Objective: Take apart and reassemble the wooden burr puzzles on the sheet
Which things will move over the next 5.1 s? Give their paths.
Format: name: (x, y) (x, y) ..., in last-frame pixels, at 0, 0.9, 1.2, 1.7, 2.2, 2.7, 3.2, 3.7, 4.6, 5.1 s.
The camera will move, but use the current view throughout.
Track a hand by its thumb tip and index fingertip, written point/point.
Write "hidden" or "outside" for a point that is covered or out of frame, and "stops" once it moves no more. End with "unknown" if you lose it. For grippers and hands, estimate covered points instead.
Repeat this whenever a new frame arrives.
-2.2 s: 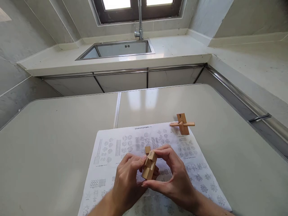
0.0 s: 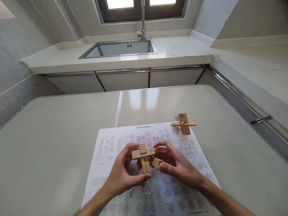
chunky wooden burr puzzle marked 2: (146, 158) (154, 170) (154, 170) (150, 163) (151, 166) (151, 172) (157, 141) (169, 131) stops
left hand: (151, 177)/(143, 150) (156, 188)/(156, 157) (157, 188)/(157, 158) (157, 186)/(151, 153) (155, 182)/(152, 153) (152, 179)/(152, 156) (144, 157)/(141, 139) (145, 159)/(147, 148) (146, 159)/(149, 150) (148, 160)/(149, 164)
right hand: (157, 167)/(154, 150) (159, 174)/(155, 159) (160, 177)/(154, 158) (157, 160)/(153, 162) (157, 158)/(161, 173) (157, 159)/(165, 179) (162, 142)/(161, 160) (170, 133)/(169, 139) (169, 134)/(164, 142) (158, 148)/(160, 155)

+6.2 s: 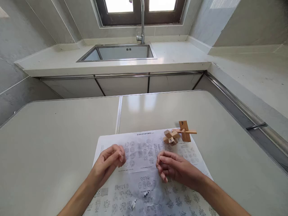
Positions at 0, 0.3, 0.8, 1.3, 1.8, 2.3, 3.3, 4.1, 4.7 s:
left hand: (119, 152)/(118, 160) (109, 144)/(105, 147) (109, 144)/(105, 146) (109, 144)/(106, 146) (109, 144)/(105, 146) (109, 143)/(105, 146) (110, 143)/(106, 146) (111, 144)/(107, 148) (111, 144)/(108, 147)
right hand: (159, 157)/(160, 165) (159, 157)/(160, 165) (158, 162)/(158, 169) (159, 173)/(157, 173) (170, 179)/(166, 175) (172, 181)/(167, 177) (172, 170)/(170, 172) (185, 132)/(189, 148) (185, 131)/(189, 145)

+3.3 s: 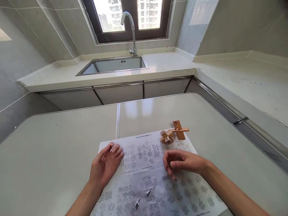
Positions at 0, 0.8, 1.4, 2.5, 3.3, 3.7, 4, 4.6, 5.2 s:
flat notched wooden slat marked 3: (179, 130) (178, 128) (178, 128) (157, 165) (141, 181) (141, 181) (141, 181) (142, 181) (139, 185)
flat notched wooden slat: hidden hidden hidden (158, 157) (147, 182) (149, 181) (148, 181) (149, 182) (150, 187)
flat wooden slat with closed slot: (183, 130) (183, 131) (182, 130) (157, 171) (144, 182) (145, 183) (145, 182) (145, 183) (147, 185)
left hand: (112, 146)/(108, 150) (113, 147)/(109, 151) (113, 147)/(110, 151) (139, 178)/(138, 160) (147, 203)/(141, 161) (150, 203)/(142, 160) (150, 200)/(142, 160) (150, 200)/(142, 161) (153, 212)/(145, 163)
right hand: (170, 165)/(168, 168) (179, 131)/(185, 145) (179, 130)/(185, 143) (154, 171)/(155, 178) (153, 178)/(161, 187) (151, 174)/(156, 184) (151, 173)/(157, 183) (152, 173)/(159, 182) (150, 176)/(153, 187)

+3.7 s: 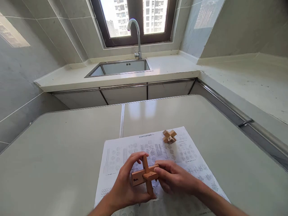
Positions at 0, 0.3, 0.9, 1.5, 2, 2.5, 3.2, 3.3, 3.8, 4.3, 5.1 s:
flat notched wooden slat marked 3: (144, 175) (144, 175) (144, 175) (142, 178) (143, 170) (147, 165) (150, 151) (151, 149) (151, 151) (151, 151) (149, 157)
flat notched wooden slat: (151, 176) (151, 176) (151, 176) (153, 181) (153, 173) (154, 168) (140, 171) (135, 161) (121, 142) stops
flat wooden slat with closed slot: (148, 176) (148, 175) (148, 176) (150, 178) (150, 173) (149, 169) (155, 156) (155, 155) (154, 156) (154, 157) (152, 162)
left hand: (152, 197)/(145, 155) (152, 194)/(145, 155) (152, 194)/(145, 156) (154, 206)/(148, 158) (151, 204)/(147, 157) (145, 188)/(146, 169) (139, 173)/(135, 171) (134, 161)/(131, 163) (120, 144)/(118, 143) stops
right hand: (154, 168)/(157, 179) (153, 167)/(159, 178) (154, 167)/(161, 178) (152, 171)/(155, 182) (156, 170)/(157, 183) (156, 172)/(156, 186) (157, 160)/(156, 172) (158, 159)/(156, 170) (158, 161)/(155, 172) (158, 161)/(155, 172) (155, 167)/(156, 178)

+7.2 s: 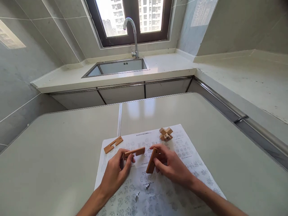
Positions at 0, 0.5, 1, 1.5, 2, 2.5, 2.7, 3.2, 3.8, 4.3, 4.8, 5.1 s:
chunky wooden burr puzzle marked 2: (166, 134) (166, 134) (166, 134) (166, 134) (166, 134) (166, 134) (166, 134) (165, 134) (143, 168) (142, 174) (142, 176) (142, 174)
flat notched wooden slat marked 3: (135, 153) (140, 157) (139, 163) (130, 157) (122, 151) (115, 146) stops
flat wooden slat with closed slot: (152, 161) (152, 160) (148, 165) (135, 159) (126, 155) (117, 151) stops
left hand: (133, 156)/(132, 158) (137, 161)/(134, 166) (142, 170)/(141, 158) (135, 162)/(138, 151) (125, 155)/(134, 147) (131, 164)/(138, 166) (131, 165)/(137, 169) (133, 166)/(138, 171) (140, 187)/(143, 154) (142, 198)/(144, 162) (144, 199)/(144, 165) (146, 194)/(140, 164)
right hand: (152, 160)/(149, 151) (155, 156)/(152, 148) (152, 160)/(147, 152) (150, 167)/(143, 160) (151, 165)/(143, 160) (150, 158)/(149, 160) (159, 140)/(156, 149) (164, 135)/(163, 143) (146, 177)/(151, 183) (147, 183)/(150, 187) (145, 182)/(144, 187) (143, 178)/(147, 175)

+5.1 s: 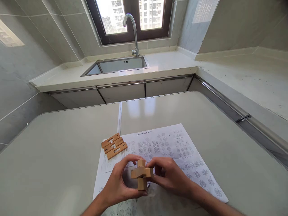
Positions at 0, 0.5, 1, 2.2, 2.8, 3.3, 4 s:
chunky wooden burr puzzle marked 2: (142, 174) (142, 173) (142, 173) (144, 157) stops
notched wooden block: hidden hidden (142, 174) (134, 157) (134, 158) hidden hidden
left hand: (146, 194)/(140, 164) (145, 189)/(139, 164) (144, 186)/(140, 164) (134, 163)/(132, 150) (134, 164)/(137, 150) (127, 158)/(134, 153) (129, 162)/(135, 158)
right hand: (144, 178)/(147, 175) (145, 176)/(145, 171) (148, 176)/(145, 172) (149, 163)/(149, 159) (150, 161)/(150, 158) stops

